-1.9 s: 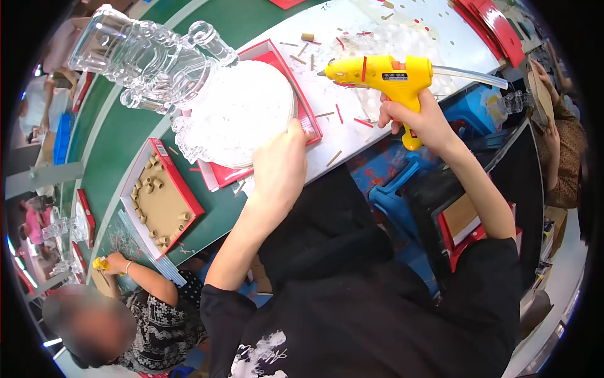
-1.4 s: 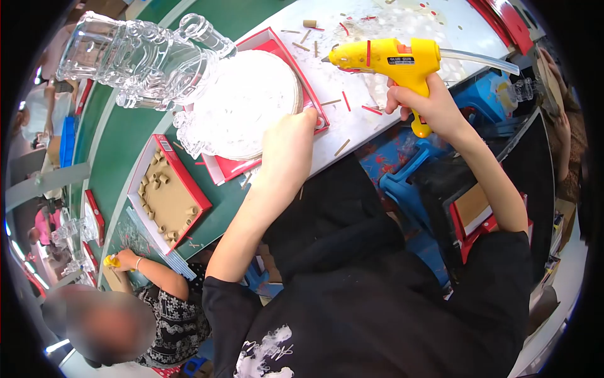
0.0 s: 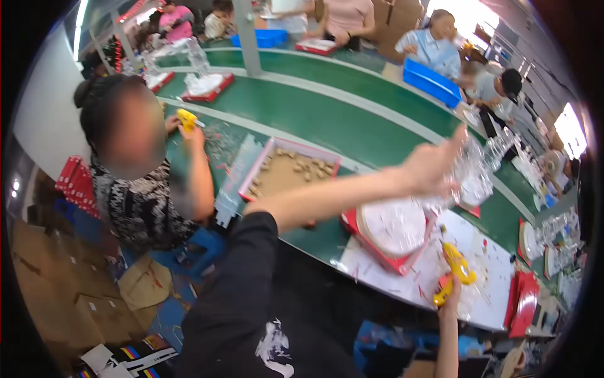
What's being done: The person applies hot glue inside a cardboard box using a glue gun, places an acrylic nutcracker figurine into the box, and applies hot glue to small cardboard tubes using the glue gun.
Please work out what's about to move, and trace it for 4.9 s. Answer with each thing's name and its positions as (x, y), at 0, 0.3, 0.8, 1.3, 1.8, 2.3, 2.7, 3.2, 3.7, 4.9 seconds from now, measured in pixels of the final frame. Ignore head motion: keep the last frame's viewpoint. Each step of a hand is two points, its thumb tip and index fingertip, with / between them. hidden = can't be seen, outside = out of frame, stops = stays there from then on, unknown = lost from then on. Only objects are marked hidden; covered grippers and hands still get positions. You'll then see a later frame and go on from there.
yellow hot glue gun: (458, 267) (463, 268) (461, 268) (457, 274) (457, 276) (457, 275) (457, 275) (471, 263) (476, 260) (467, 265)
clear acrylic nutcracker on white round base: (434, 194) (420, 114) (362, 102) (353, 97) stops
red cardboard box tray: (392, 234) (398, 159) (352, 134) (345, 126) stops
left hand: (455, 190)/(457, 125) (441, 95)/(432, 52) (377, 82)/(365, 51) (352, 159)/(354, 154) (335, 149)/(337, 144) (353, 240)/(405, 211) (355, 259)/(396, 227) (358, 254)/(368, 246) (360, 248)/(366, 245) (361, 248)/(364, 249)
right hand: (456, 274)/(448, 274) (462, 274)/(454, 272) (458, 275)/(451, 273) (457, 280)/(449, 277) (458, 280)/(449, 278) (457, 280)/(448, 277) (454, 283)/(445, 280) (467, 267)/(467, 267) (478, 265)/(473, 263) (386, 377)/(390, 375)

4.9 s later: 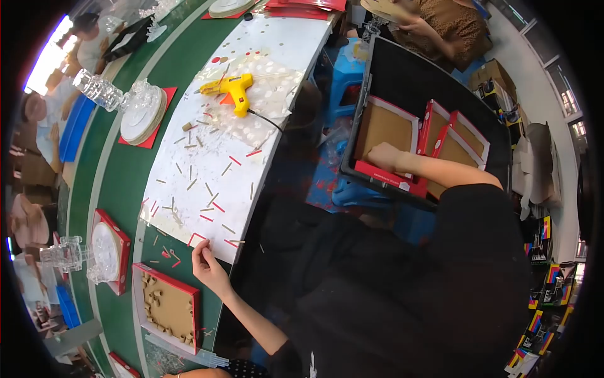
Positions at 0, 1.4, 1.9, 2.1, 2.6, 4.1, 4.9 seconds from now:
empty red cardboard box tray: (389, 142) (180, 179) (206, 210) (213, 212) (214, 230) (184, 203) (184, 203)
left hand: (204, 247)/(206, 242) (189, 263)/(190, 249) (197, 306)/(161, 276) (216, 289)/(168, 274) (260, 304)/(220, 278) (188, 283)/(189, 286) (204, 255)/(214, 268)
right hand: (372, 167)/(371, 161) (230, 213)/(220, 218) (224, 194)/(215, 199) (230, 191)/(222, 196) (217, 280)/(199, 277) (243, 149)/(242, 150) (225, 122)/(221, 124)

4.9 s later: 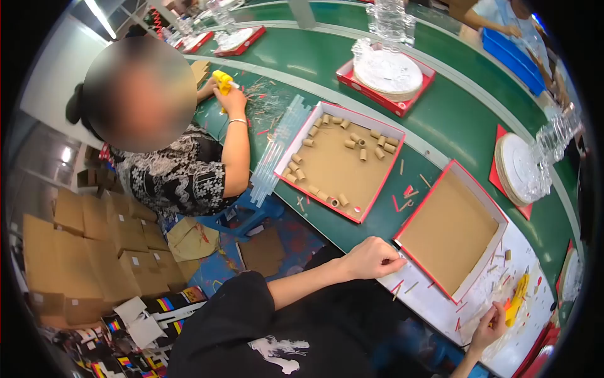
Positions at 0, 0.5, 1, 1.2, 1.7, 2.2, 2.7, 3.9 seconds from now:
small cardboard tube: (508, 255) (508, 255) (508, 255) (508, 255) (508, 255) (508, 255) (508, 255) (488, 283)
left hand: (401, 262)/(382, 264) (394, 258)/(381, 265) (400, 259)/(385, 265) (399, 259)/(383, 265) (395, 261)/(379, 266) (396, 259)/(382, 267) (396, 251)/(383, 263) (400, 257)/(386, 263)
right hand: (493, 308)/(494, 303) (482, 321)/(483, 317) (473, 341)/(475, 336) (471, 342)/(473, 338) (454, 344)/(456, 342) (450, 346)/(453, 343) (485, 301)/(487, 297) (503, 285)/(492, 283)

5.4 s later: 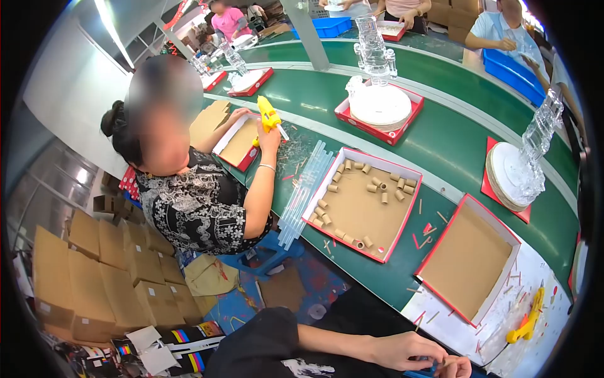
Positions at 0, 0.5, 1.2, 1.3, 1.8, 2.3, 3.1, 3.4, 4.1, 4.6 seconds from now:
small cardboard tube: (442, 365) (433, 366) (420, 366) (414, 364) (417, 361) (423, 359) (416, 361) (412, 347) hidden hidden
left hand: (425, 366)/(438, 362) (413, 367)/(433, 362) (403, 366)/(424, 362) (398, 365)/(417, 363) (396, 369)/(420, 360) outside/(427, 365) (400, 369)/(424, 361) (402, 357)/(428, 345) (404, 375)/(430, 360) outside/(423, 366)
right hand: (447, 363)/(447, 359) (438, 365)/(441, 359) (425, 366)/(420, 367) (423, 367)/(417, 365) (420, 371)/(423, 364) (422, 368)/(427, 360) (414, 363)/(418, 355) (426, 366)/(426, 364) outside/(404, 376) outside

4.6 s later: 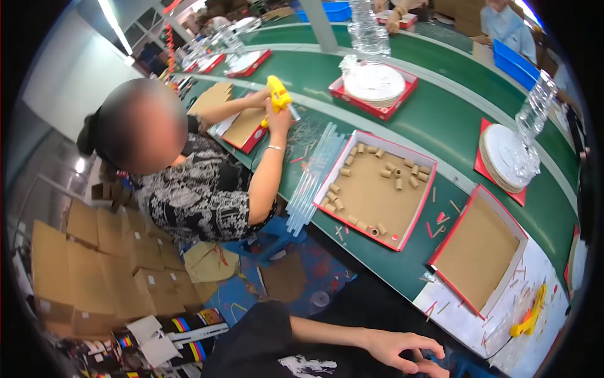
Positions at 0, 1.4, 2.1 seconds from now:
left hand: (413, 372)/(437, 358) (418, 355)/(432, 345) (420, 350)/(419, 353)
right hand: outside/(412, 373) (435, 361)/(431, 359) (414, 373)/(408, 373)

